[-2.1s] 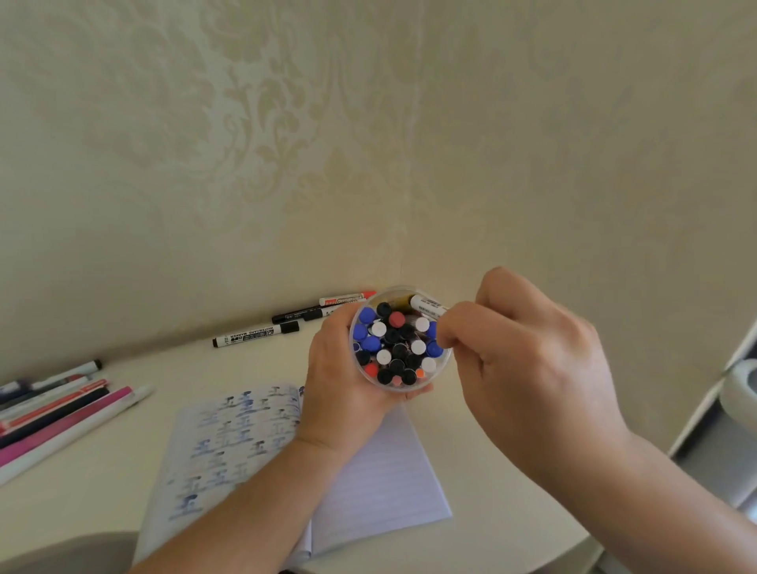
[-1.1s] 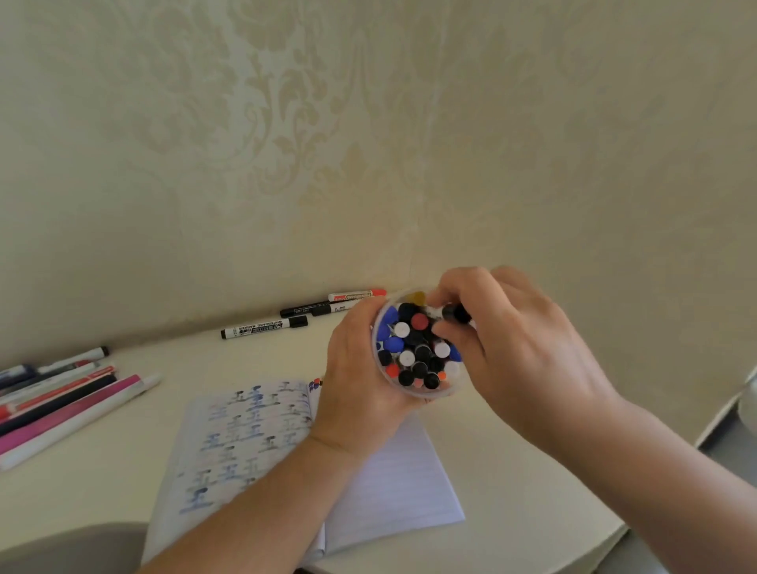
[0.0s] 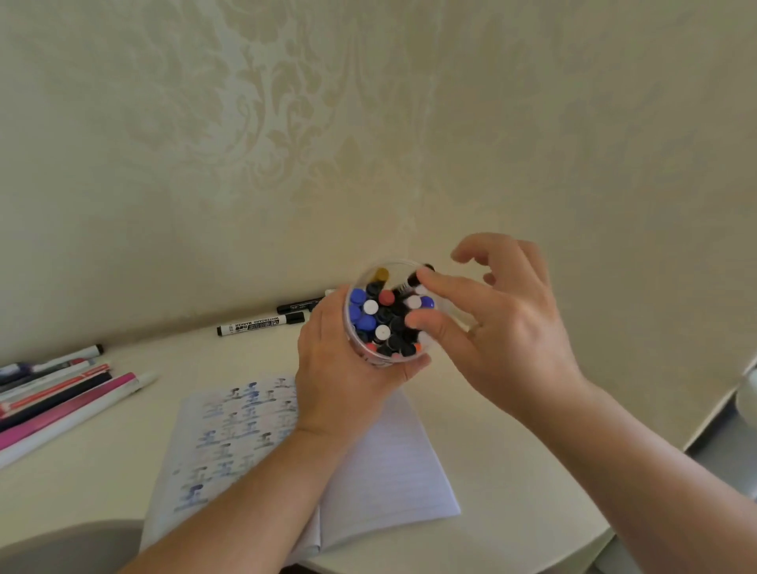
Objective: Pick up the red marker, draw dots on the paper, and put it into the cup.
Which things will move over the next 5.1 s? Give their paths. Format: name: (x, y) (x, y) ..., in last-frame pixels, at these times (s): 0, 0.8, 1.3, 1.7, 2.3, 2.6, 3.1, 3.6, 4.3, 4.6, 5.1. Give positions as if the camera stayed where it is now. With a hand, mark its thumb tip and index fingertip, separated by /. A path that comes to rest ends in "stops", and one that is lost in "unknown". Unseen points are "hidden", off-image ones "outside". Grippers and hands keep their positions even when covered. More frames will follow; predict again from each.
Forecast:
clear plastic cup of markers: (390, 314) (466, 312) (463, 303) stops
black-capped white marker: (405, 288) (478, 261) stops
red and white marker: hidden (387, 352) (378, 347) (381, 307) (386, 350) (389, 348) (420, 338) (399, 346) (398, 349) (398, 348) (412, 337)
red marker cap: hidden (360, 360) (350, 350) (346, 318) hidden hidden hidden hidden hidden hidden (318, 361)
left hand: (431, 353)/(366, 285) (375, 367)/(367, 332) (346, 345)/(339, 346) (339, 319)/(337, 329) (359, 370)/(344, 373) (362, 368)/(351, 367) (371, 414)/(384, 384) (371, 407)/(383, 378) (371, 408)/(383, 378) (370, 406)/(383, 378) (321, 370)/(318, 350)
right hand: (413, 306)/(421, 274) (455, 287)/(514, 214) (460, 296)/(474, 239) (377, 328)/(387, 359) (348, 355)/(374, 360) (350, 352)/(378, 357) (383, 349)/(400, 346) (368, 362)/(382, 361) (371, 361)/(385, 362) (371, 362)/(384, 362) (380, 340)/(390, 336)

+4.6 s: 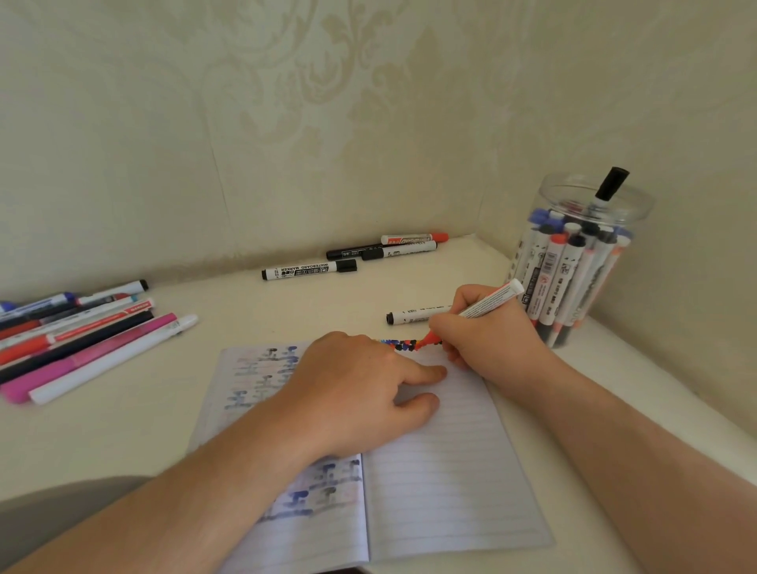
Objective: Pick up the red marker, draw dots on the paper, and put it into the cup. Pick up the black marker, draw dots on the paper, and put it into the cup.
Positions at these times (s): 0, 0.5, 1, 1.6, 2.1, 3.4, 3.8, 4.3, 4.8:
red and white marker: (471, 312) (498, 302) (446, 324) (433, 320) (730, 109) (594, 191) stops
black-capped white marker: (428, 312) (428, 312) (428, 312) (428, 312) (428, 312) (445, 313) (413, 295) (464, 295) (452, 323)
red marker cap: hidden (375, 321) (383, 337) (384, 332) (646, 153) hidden hidden hidden hidden
black marker cap: (517, 296) (517, 296) (517, 296) (517, 296) (517, 296) hidden hidden (399, 332) hidden
left hand: (437, 382)/(451, 348) (377, 332)/(375, 308) (387, 343)/(392, 326) (380, 333)/(400, 321) (403, 345)/(407, 310) (356, 337)/(381, 284) (379, 315)/(374, 262) (429, 348)/(410, 318) (422, 349)/(420, 332)
right hand: (437, 326)/(455, 328) (457, 304)/(470, 299) (442, 316)/(432, 316) (424, 313)/(433, 325) (728, 91)/outside (457, 319)/(448, 306) (414, 301)/(408, 294) (405, 307)/(410, 315) (413, 303)/(428, 312)

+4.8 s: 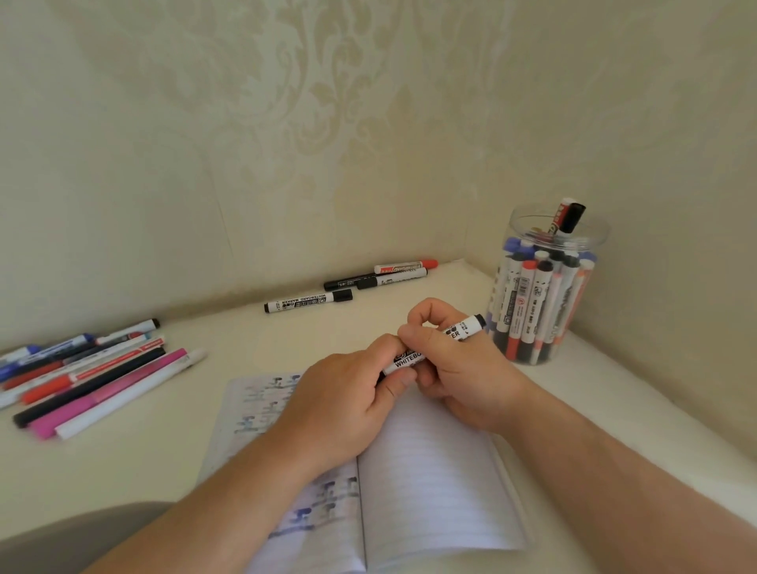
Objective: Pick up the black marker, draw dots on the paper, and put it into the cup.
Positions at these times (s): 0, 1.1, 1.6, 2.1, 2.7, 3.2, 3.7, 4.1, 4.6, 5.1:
black-capped white marker: (426, 348) (423, 353) (473, 328) (452, 337) (448, 339) (452, 338) (444, 336) (433, 340) (407, 342) (382, 349)
black marker cap: hidden hidden hidden hidden hidden hidden (359, 340) (372, 351) (364, 339) (349, 335)
left hand: (410, 372)/(408, 356) (413, 369)/(414, 350) (407, 396)/(417, 387) (408, 390)/(436, 369) (407, 390)/(434, 369) (408, 391)/(435, 370) (370, 352)/(363, 320) (380, 360)/(366, 334) (365, 344)/(371, 328) (346, 328)/(355, 336)
right hand: (401, 330)/(415, 337) (401, 340)/(437, 351) (437, 323)/(460, 329) (432, 347)/(450, 349) (432, 352)/(451, 354) (434, 348)/(451, 349) (434, 337)/(447, 329) (454, 334)/(430, 332) (426, 336)/(433, 337) (402, 350)/(403, 351)

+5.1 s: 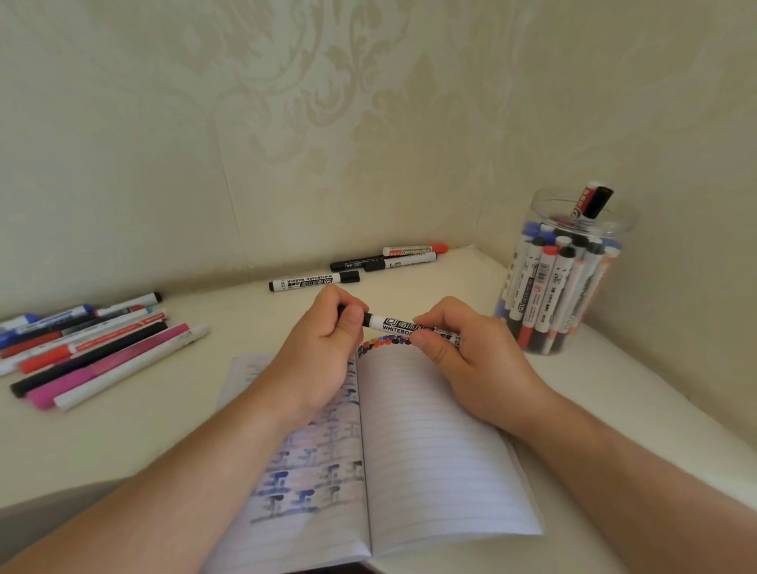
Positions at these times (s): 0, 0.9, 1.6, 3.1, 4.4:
clear plastic cup of markers: (563, 273) (563, 273) (563, 273) (563, 273) (546, 305)
red and white marker: (582, 204) (582, 204) (582, 204) hidden (530, 262)
black-capped white marker: (402, 328) (595, 187) (656, 134) (607, 146) (717, 258)
black marker cap: (357, 316) (559, 201) (610, 196) hidden hidden
left hand: (355, 308)/(365, 317) (389, 321)/(402, 325) (390, 322)/(401, 332) (409, 339)/(409, 343) (571, 371)/(529, 256)
right hand: (412, 333)/(414, 335) (623, 170)/(613, 177) (662, 105)/(665, 64) (567, 124)/(615, 96) (614, 280)/(636, 283)

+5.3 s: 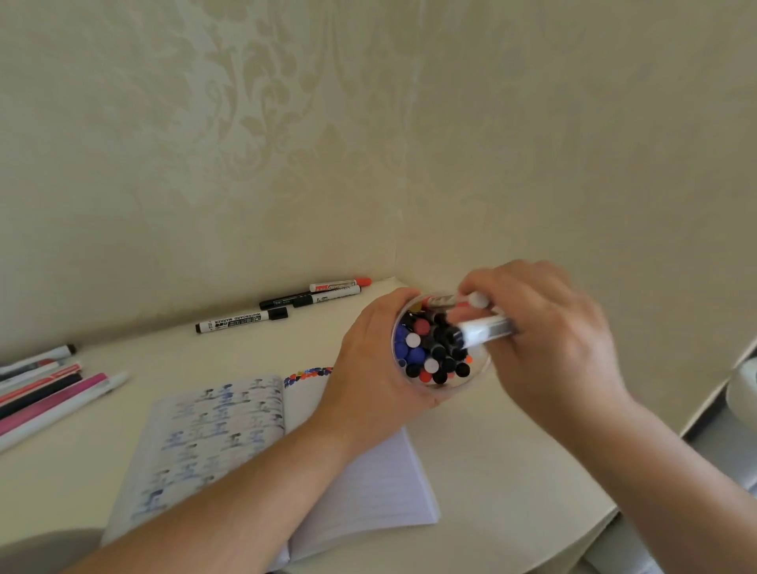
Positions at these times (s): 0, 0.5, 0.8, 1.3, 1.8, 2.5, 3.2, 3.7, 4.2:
clear plastic cup of markers: (439, 341) (438, 338) (442, 338) (434, 338) (437, 339) (441, 333) (450, 320) (435, 301) (444, 290)
black-capped white marker: (490, 329) (453, 344) (465, 349) (449, 352) (453, 360) (498, 293) (460, 275) (434, 245) (441, 236)
black marker cap: hidden hidden hidden hidden hidden hidden (467, 271) (445, 221) (448, 214)
left hand: (461, 383)/(426, 294) (466, 389)/(428, 288) (464, 394)/(433, 286) (455, 390)/(422, 286) (455, 392)/(433, 289) (460, 394)/(419, 285) (488, 380)/(434, 275) (447, 339)/(407, 274) (325, 414)/(307, 340)
right hand: (487, 299)/(472, 293) (467, 321)/(444, 308) (479, 318)/(452, 296) (452, 343)/(428, 317) (453, 355)/(430, 312) (515, 306)/(517, 307) (471, 278)/(446, 248) (411, 289)/(479, 201) (321, 297)/(317, 287)

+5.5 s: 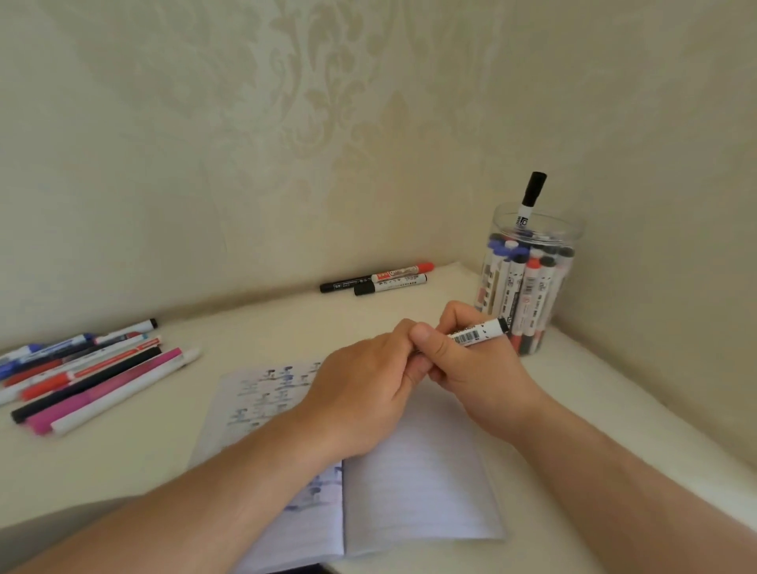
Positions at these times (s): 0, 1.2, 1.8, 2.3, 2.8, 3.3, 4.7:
black-capped white marker: (455, 340) (457, 329) (453, 332) (451, 332) (453, 327) (425, 330) (415, 302)
black marker cap: hidden hidden hidden hidden hidden (357, 346) (380, 338)
left hand: (433, 353)/(425, 353) (408, 392)/(417, 354) (409, 392)/(417, 359) (409, 390)/(416, 355) (368, 374)/(364, 357) (359, 355)/(356, 334) (382, 373)/(372, 341)
right hand: (415, 330)/(442, 346) (429, 340)/(442, 340) (428, 343)/(444, 344) (425, 345)/(439, 344) (415, 328)/(437, 334) (434, 326)/(417, 325) (405, 300)/(406, 302)

